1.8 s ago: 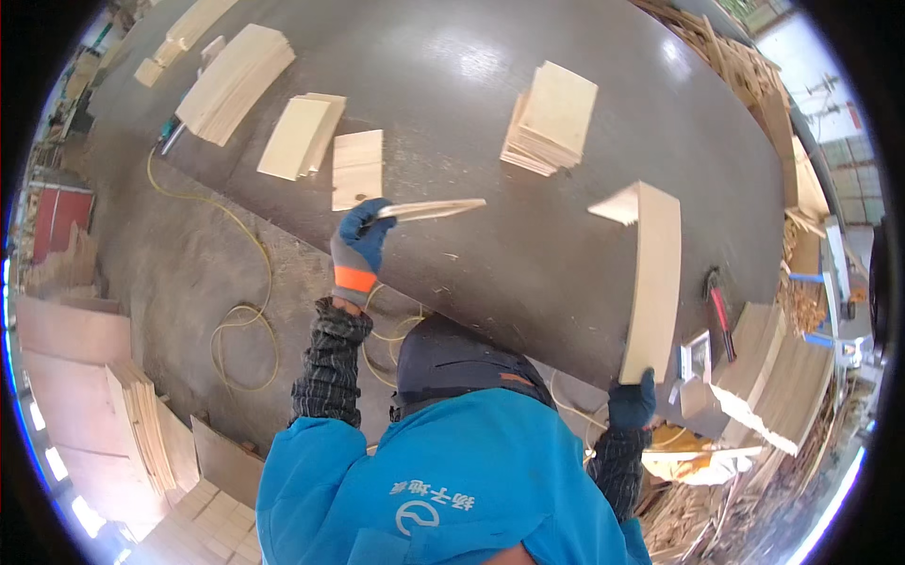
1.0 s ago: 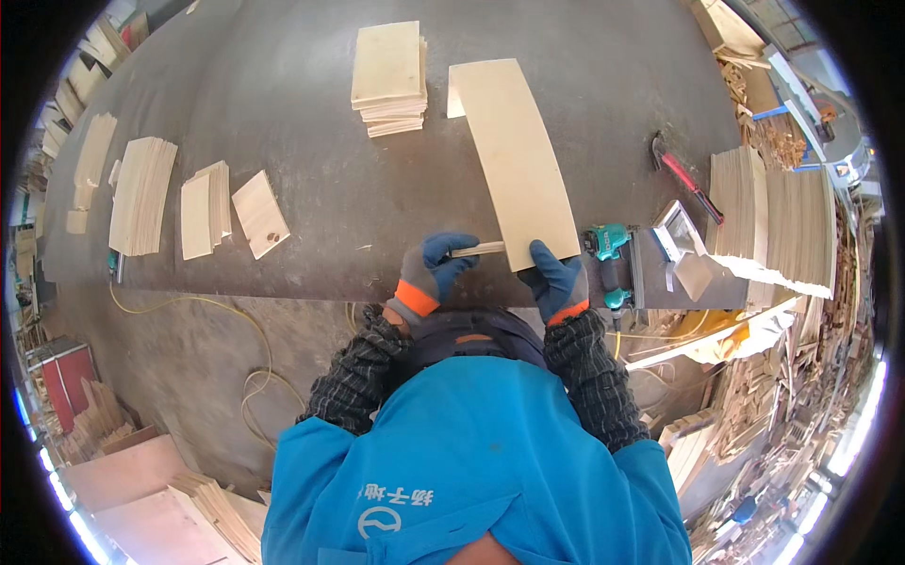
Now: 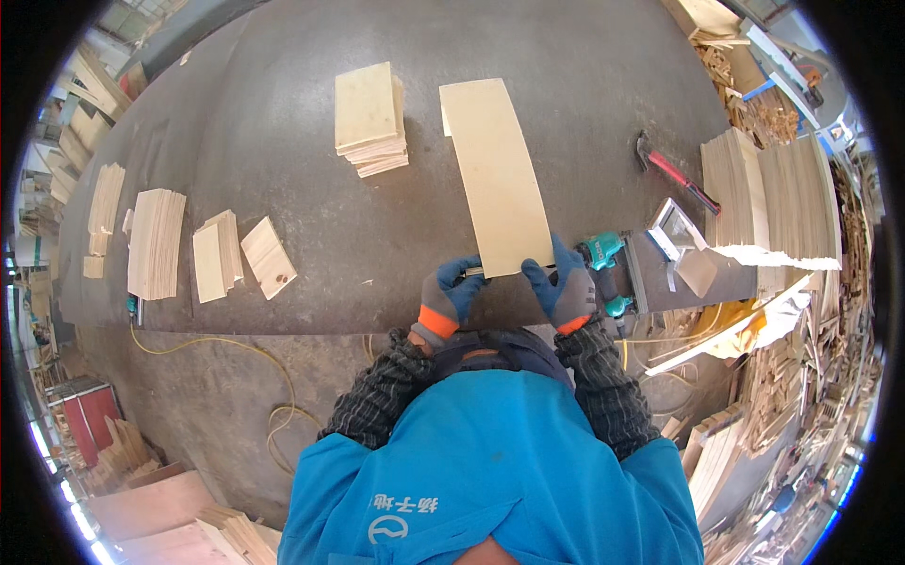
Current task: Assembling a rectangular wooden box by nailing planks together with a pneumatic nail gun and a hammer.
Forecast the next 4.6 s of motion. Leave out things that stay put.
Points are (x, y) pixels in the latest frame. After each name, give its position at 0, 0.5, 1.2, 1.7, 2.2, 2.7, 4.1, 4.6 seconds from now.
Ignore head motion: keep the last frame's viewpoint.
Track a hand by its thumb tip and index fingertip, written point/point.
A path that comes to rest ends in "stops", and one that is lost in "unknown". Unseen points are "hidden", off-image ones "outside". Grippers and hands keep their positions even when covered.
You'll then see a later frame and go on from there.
L-shaped wooden plank assembly: (498, 174) (494, 175) (499, 175) (486, 175) (492, 175) (493, 165) (497, 164) (499, 151)
short wooden plank: (475, 270) (491, 272) (514, 275) (500, 275) hidden hidden hidden hidden
left hand: (484, 277)/(487, 263) (494, 273)/(491, 255) (491, 271)/(487, 252) (478, 269)/(475, 250) (483, 270)/(485, 260) (480, 261)/(481, 246) (473, 268)/(471, 245) (515, 257)/(521, 230)
right hand: (532, 263)/(554, 235) (530, 269)/(548, 233) (546, 258)/(537, 228) (534, 259)/(524, 227) (544, 262)/(534, 231) (548, 256)/(534, 225) stops

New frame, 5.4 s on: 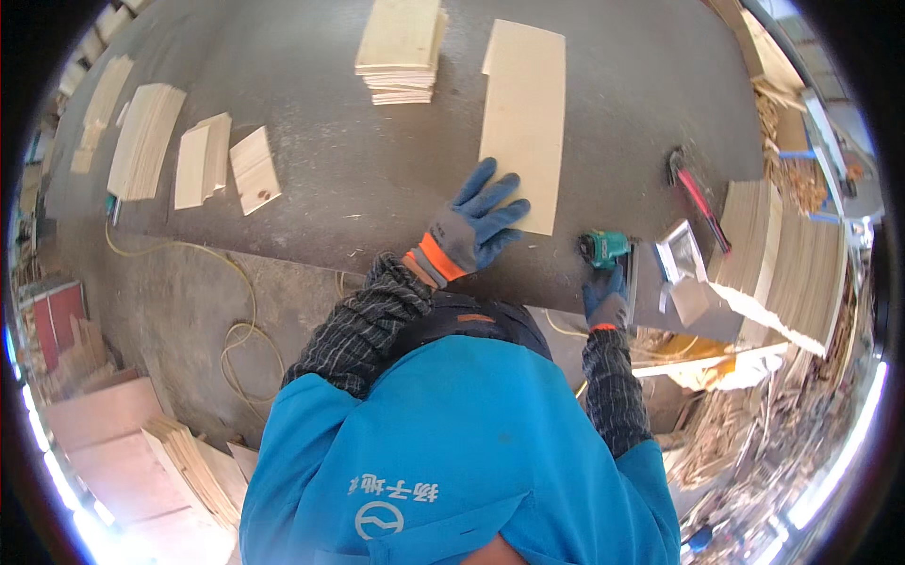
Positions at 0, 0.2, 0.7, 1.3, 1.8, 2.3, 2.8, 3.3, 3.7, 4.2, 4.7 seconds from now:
teal pneumatic nail gun: (607, 256) (608, 260) (626, 275) (605, 284) (602, 282) (607, 280) (624, 292) (573, 279) (555, 272) (548, 268) (573, 276)
left hand: (515, 238)/(526, 208) (519, 239)/(528, 211) (520, 237)/(529, 211) (524, 238)/(533, 213) (525, 240)/(532, 214) (526, 240)/(533, 214) (496, 240)/(499, 207) (489, 235)/(491, 217) stops
right hand: (592, 280)/(621, 258) (592, 291)/(625, 268) (618, 292)/(616, 290) (590, 318)/(584, 319) (587, 320)/(576, 310) (592, 316)/(585, 309) (602, 330)/(597, 334) (554, 321)/(553, 306) (536, 312)/(538, 294) (529, 308)/(527, 284) (554, 313)/(552, 288)

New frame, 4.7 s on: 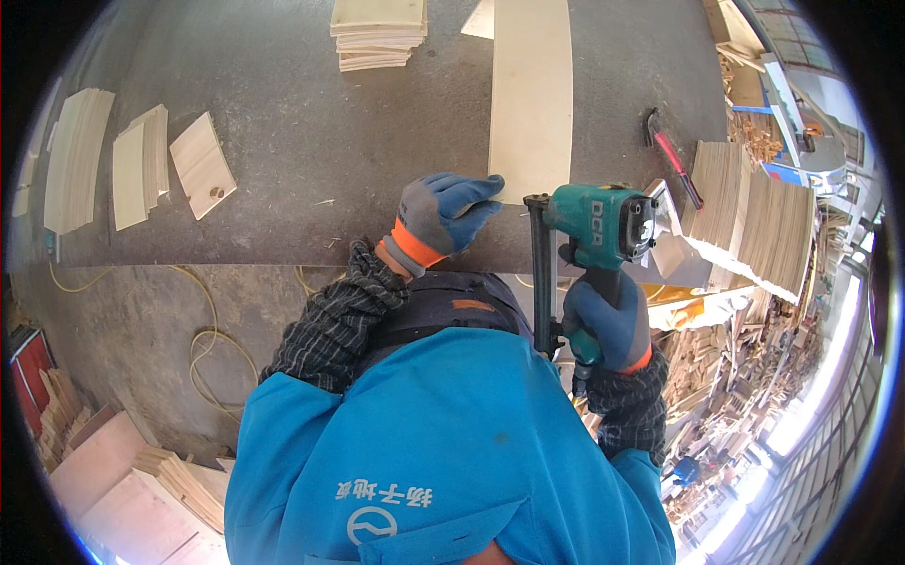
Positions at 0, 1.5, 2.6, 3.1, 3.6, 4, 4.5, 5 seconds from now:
L-shaped wooden plank assembly: (532, 93) (531, 98) (532, 82) (550, 102) (518, 122) (510, 121) (510, 116) (507, 125)
short wooden plank: hidden hidden (569, 223) (499, 213) (486, 207) (476, 202) (470, 195) (474, 206)
long wooden plank with dark streaks: hidden hidden hidden (745, 206) (745, 206) (738, 201) (745, 211) (704, 164)
teal pneumatic nail gun: (593, 249) (613, 254) (592, 228) stops
left hand: (497, 205)/(498, 186) (495, 208)/(498, 185) (489, 162)/(494, 146) (476, 200)/(485, 174) (458, 224)/(447, 177) (455, 210)/(453, 193) (449, 197)/(450, 180) (453, 213)/(455, 190)
right hand: (583, 291)/(571, 263) (600, 289)/(588, 271) (560, 253)/(579, 218) (559, 258)/(565, 241) (700, 222)/(718, 230) (715, 234)/(732, 240) (739, 269)/(726, 258) (708, 278)/(690, 254)

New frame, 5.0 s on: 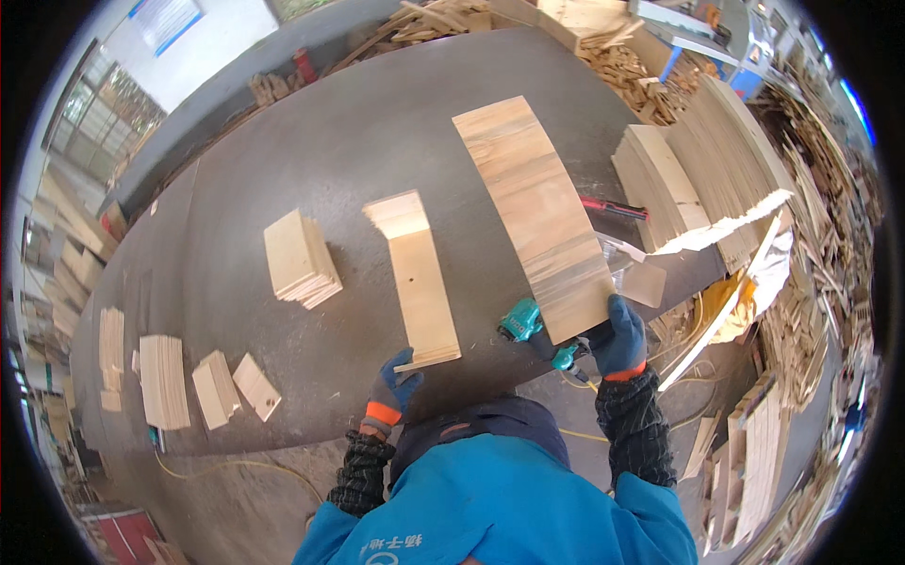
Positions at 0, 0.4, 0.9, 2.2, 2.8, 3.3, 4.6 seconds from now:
long wooden plank with dark streaks: (537, 212) (415, 251) (401, 276) (409, 275) stops
left hand: (416, 373)/(413, 356) (401, 325)/(396, 294) (396, 312)/(406, 285) (429, 362)/(420, 329) (428, 361)/(419, 330) (434, 360)/(422, 330) (445, 359)/(427, 338)
right hand: (622, 297)/(598, 290) (478, 347)/(482, 320) (456, 371)/(465, 332) (480, 339)/(470, 315) (486, 342)/(474, 323) (480, 337)/(471, 317) (545, 346)/(557, 315)

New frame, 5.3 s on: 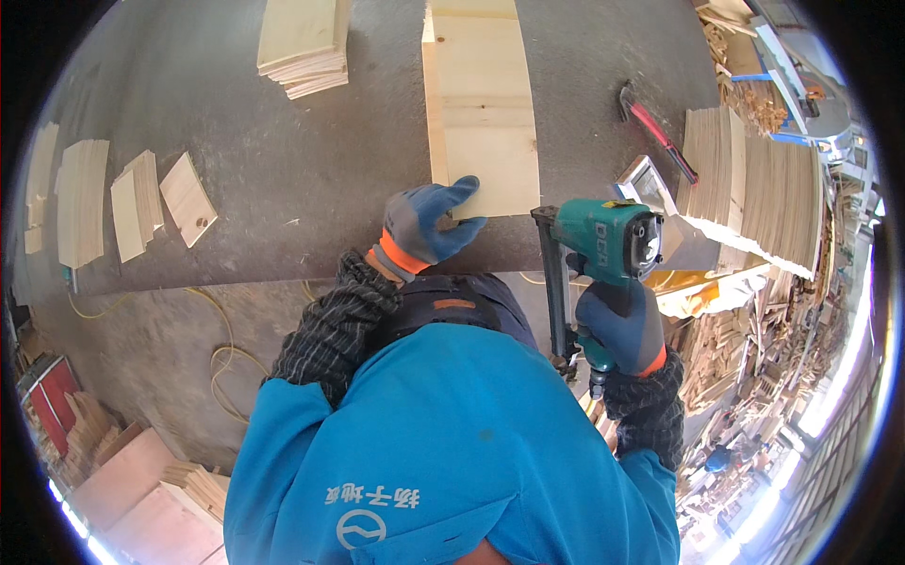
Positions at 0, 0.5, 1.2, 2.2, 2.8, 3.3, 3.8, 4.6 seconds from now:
teal pneumatic nail gun: (598, 260) (595, 254) (595, 257) (537, 261) (535, 259) (533, 261) (534, 262) (609, 268)
left hand: (479, 216)/(475, 185) (483, 219)/(476, 184) (484, 219)/(478, 184) (474, 227)/(476, 186) (470, 229)/(481, 184) (473, 225)/(479, 181) (473, 225)/(478, 181) (457, 222)/(445, 175)
right hand: (589, 301)/(585, 296) (585, 292)/(575, 274) (583, 291)/(571, 272) (533, 300)/(526, 293) (532, 302)/(525, 283) (529, 302)/(526, 300) (527, 301)/(524, 295) (587, 300)/(584, 298)

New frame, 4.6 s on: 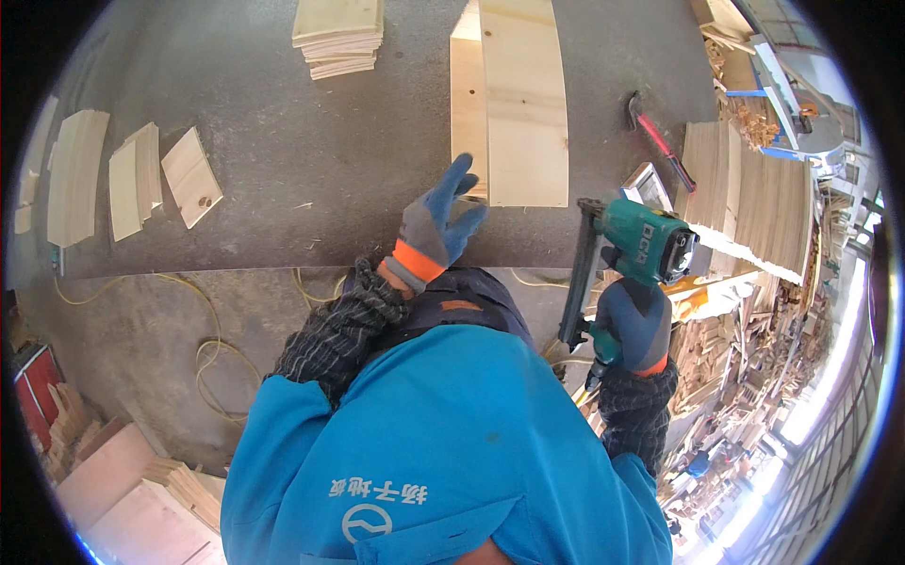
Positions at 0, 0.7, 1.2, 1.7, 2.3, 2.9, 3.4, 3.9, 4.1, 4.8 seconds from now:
L-shaped wooden plank assembly: (468, 107) (473, 117) hidden hidden hidden (539, 128) (511, 112) (522, 117) (516, 118) (508, 162)
short wooden plank: hidden hidden hidden hidden hidden hidden (433, 186) (446, 196) (445, 198) (407, 193)
long wooden plank with dark streaks: (526, 99) (527, 105) (524, 99) (514, 106) (528, 112) (513, 104) (409, 79) (415, 93) stops
teal pneumatic nail gun: (633, 260) (616, 277) (611, 240) (590, 211) (591, 226) stops
red-handled claw hammer: (656, 137) (656, 137) (656, 137) (656, 137) (656, 137) (656, 137) (656, 137) (656, 137) (643, 122) (478, 152)
left hand: (484, 211)/(477, 164) (503, 266)/(485, 200) (536, 198)/(510, 180) (496, 196)/(489, 190) (485, 230)/(476, 203) (455, 205)/(450, 199) (371, 180)/(385, 174) (418, 174)/(381, 170) (425, 174)/(388, 176) (418, 184)/(380, 178)
right hand: (611, 290)/(608, 289) (602, 290)/(600, 285) (601, 258)/(609, 246) (573, 227)/(600, 212) (546, 239)/(554, 207) (540, 243)/(547, 212) (633, 181)/(650, 163) (662, 146)/(667, 133) (663, 138)/(665, 131) (522, 164)/(515, 143)

